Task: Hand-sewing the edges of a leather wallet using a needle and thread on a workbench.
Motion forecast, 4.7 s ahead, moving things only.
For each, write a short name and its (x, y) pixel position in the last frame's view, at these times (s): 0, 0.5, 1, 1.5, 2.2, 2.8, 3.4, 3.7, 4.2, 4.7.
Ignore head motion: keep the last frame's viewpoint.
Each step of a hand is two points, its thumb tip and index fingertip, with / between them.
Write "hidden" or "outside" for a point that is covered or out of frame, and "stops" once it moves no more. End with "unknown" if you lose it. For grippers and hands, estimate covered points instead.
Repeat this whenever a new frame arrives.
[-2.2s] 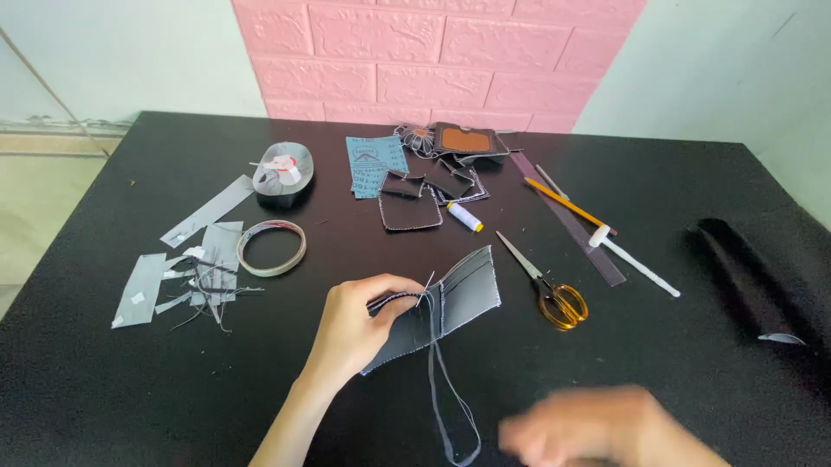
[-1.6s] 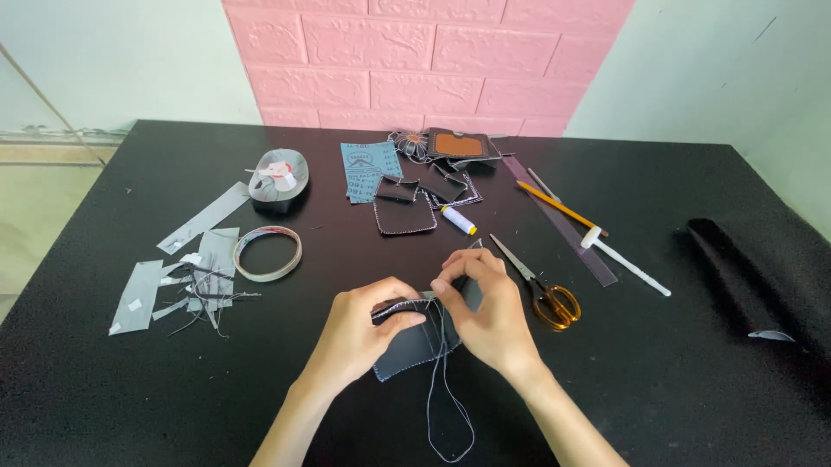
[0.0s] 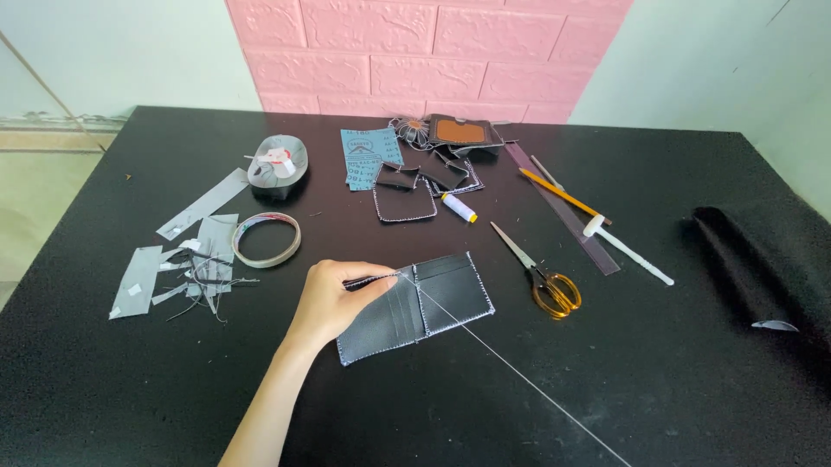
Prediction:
black leather wallet: (415, 306) (417, 306) (425, 314) (417, 319) (418, 321) (418, 321) (437, 286) (434, 286) (440, 281) (442, 278)
left hand: (391, 280)/(397, 268) (394, 281)/(397, 270) (406, 292)/(410, 286) (407, 294)/(415, 291) (410, 294)/(417, 291) (412, 298)/(418, 293) (422, 304)/(428, 293) (420, 301)/(424, 287) (419, 304)/(423, 299) (418, 308)/(428, 294)

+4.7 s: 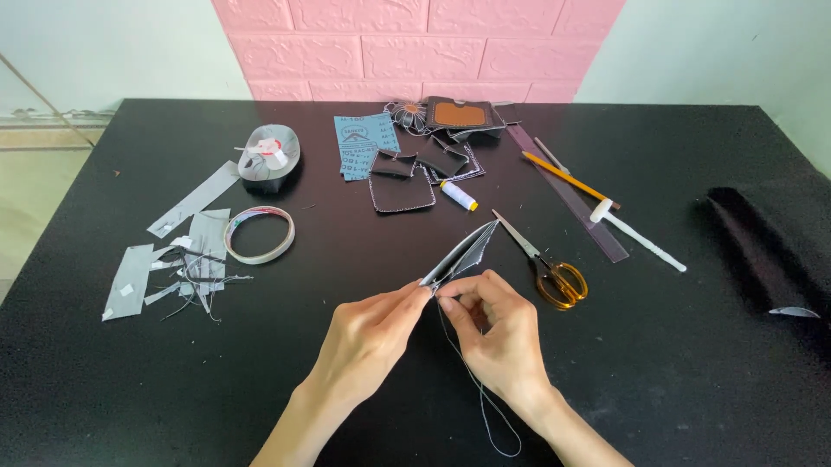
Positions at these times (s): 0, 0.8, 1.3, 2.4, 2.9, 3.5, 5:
black leather wallet: (441, 272) (437, 275) (434, 283) (424, 258) (421, 265) (414, 272) (413, 287)
needle with white thread: (435, 294) (432, 288) (421, 277) (411, 261) (413, 265) (403, 257) (413, 256)
left hand: (418, 304)/(427, 290) (419, 291)/(421, 285) (415, 288)/(419, 273) (401, 271)/(408, 261) (402, 276)/(411, 265) (396, 269)/(404, 257) (405, 283)/(416, 271)
right hand: (445, 301)/(439, 295) (438, 303)/(436, 308) (432, 322)/(428, 327) (421, 278)/(421, 270) (425, 279)/(422, 274) (424, 285)/(432, 275) (429, 224)/(398, 216)

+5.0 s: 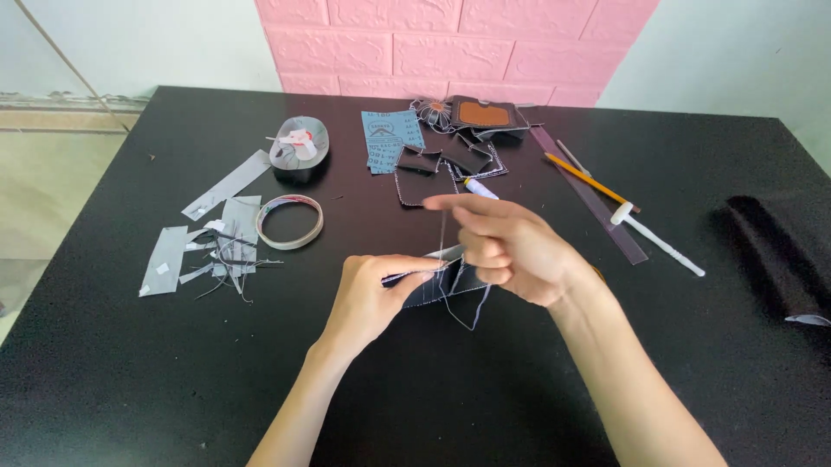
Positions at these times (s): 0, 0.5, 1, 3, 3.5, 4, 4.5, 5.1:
black leather wallet: (439, 278) (446, 268) (454, 274) (420, 223) (413, 213) (451, 289) (441, 301) (441, 304)
needle with white thread: (443, 246) (453, 313) hidden hidden hidden hidden (441, 275) (436, 276)
left hand: (431, 274)/(442, 262) (426, 263)/(432, 249) (434, 273)/(440, 263) (398, 244)/(408, 229) (389, 246)/(402, 231) (430, 277)/(430, 265) (425, 274)/(429, 274) (424, 276)/(429, 273)
right hand: (461, 216)/(429, 207) (495, 444)/(485, 450) unknown

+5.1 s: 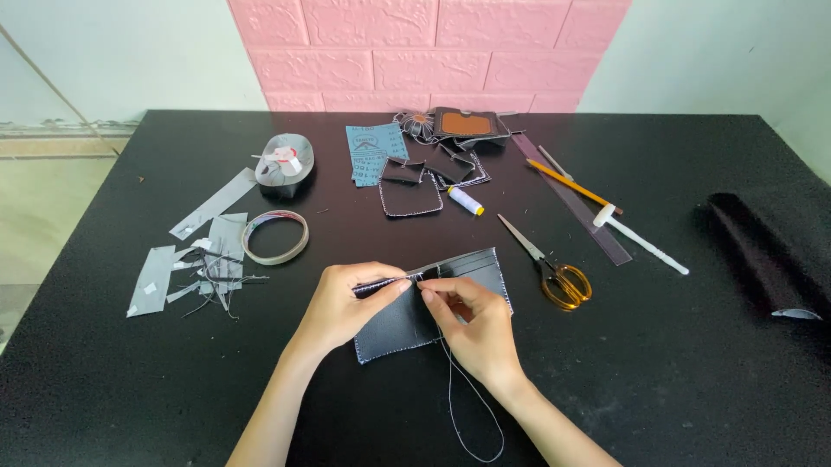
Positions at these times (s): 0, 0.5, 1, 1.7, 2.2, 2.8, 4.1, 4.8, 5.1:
black leather wallet: (423, 311) (423, 311) (423, 310) (437, 299) (443, 293) (439, 284) (451, 278) (456, 271) (448, 263)
needle with white thread: (418, 284) (420, 285) (422, 284) (430, 292) (434, 291) (433, 288) (439, 286) (443, 291) (439, 282)
left hand: (406, 285)/(411, 281) (406, 284)/(413, 282) (408, 286)/(414, 282) (390, 302)/(417, 297) (404, 303)/(422, 302) (414, 299)/(416, 290) (428, 294)/(424, 283) (423, 305)/(435, 291) (411, 295)/(423, 273)
right hand: (428, 296)/(420, 285) (430, 293)/(421, 287) (431, 293)/(422, 287) (444, 299)/(434, 293) (448, 292)/(438, 290) (442, 301)/(440, 300) (445, 292)/(439, 288) (457, 296)/(448, 292) (450, 295)/(448, 284)

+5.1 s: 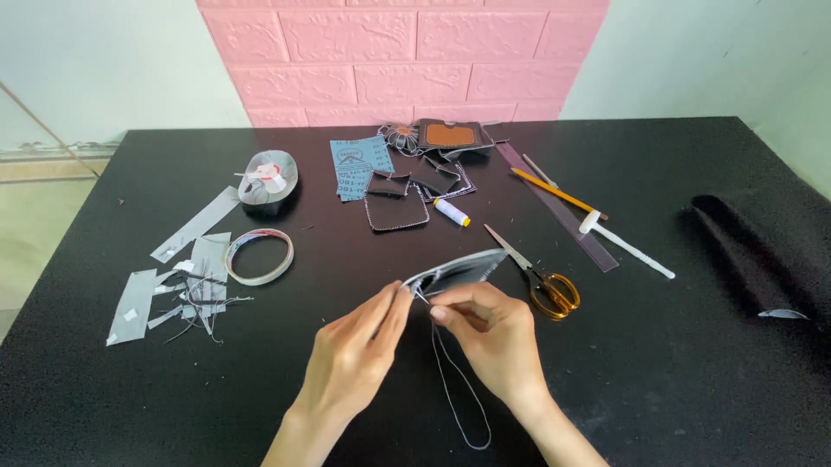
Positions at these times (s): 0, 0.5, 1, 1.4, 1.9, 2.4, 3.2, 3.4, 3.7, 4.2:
black leather wallet: (431, 280) (432, 277) (439, 282) (438, 277) (428, 274) (432, 275) (442, 279) (450, 282) (425, 279) (425, 295)
needle with white thread: (423, 300) (424, 306) (429, 310) (422, 301) (415, 298) (415, 291) (424, 295) (421, 285) (402, 283) (406, 282)
left hand: (395, 314)/(406, 291) (403, 313)/(411, 295) (415, 323)/(419, 301) (403, 309)/(413, 298) (398, 301)/(402, 299) (398, 302)/(407, 294) (409, 305)/(416, 291) (413, 309)/(423, 295) (388, 295)/(399, 282) (389, 296)/(401, 287)
right hand: (434, 312)/(432, 301) (435, 314)/(432, 316) (448, 315)/(437, 314) (429, 302)/(425, 304) (426, 304)/(420, 302) (422, 298)/(418, 298) (433, 307)/(435, 327) (432, 305)/(429, 319) (422, 306)/(414, 317) (447, 299)/(423, 293)

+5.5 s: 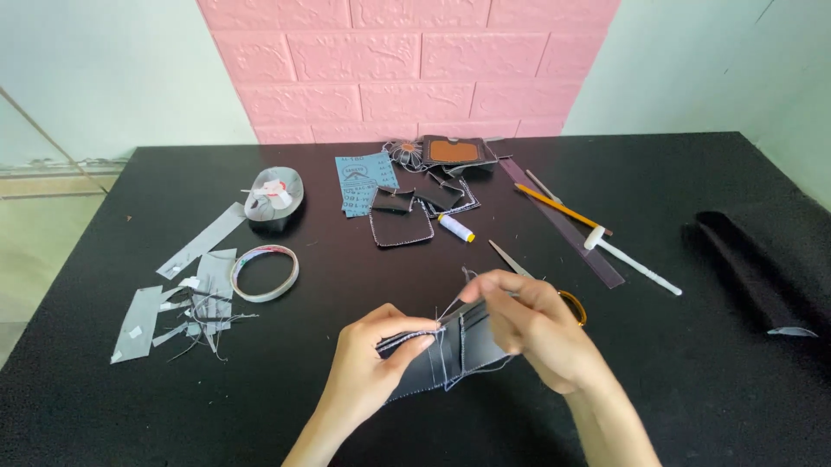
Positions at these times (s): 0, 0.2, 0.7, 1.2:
black leather wallet: (449, 348) (439, 329) (413, 295) (403, 289)
needle with white thread: (439, 319) (428, 310) (414, 315) (400, 315)
left hand: (430, 337)/(439, 323) (417, 325)/(426, 312) (379, 302)/(391, 289) (362, 296)/(375, 282)
right hand: (483, 284)/(461, 302) (509, 325)/(495, 359) (528, 439)/(520, 432) (508, 455)/(499, 400)

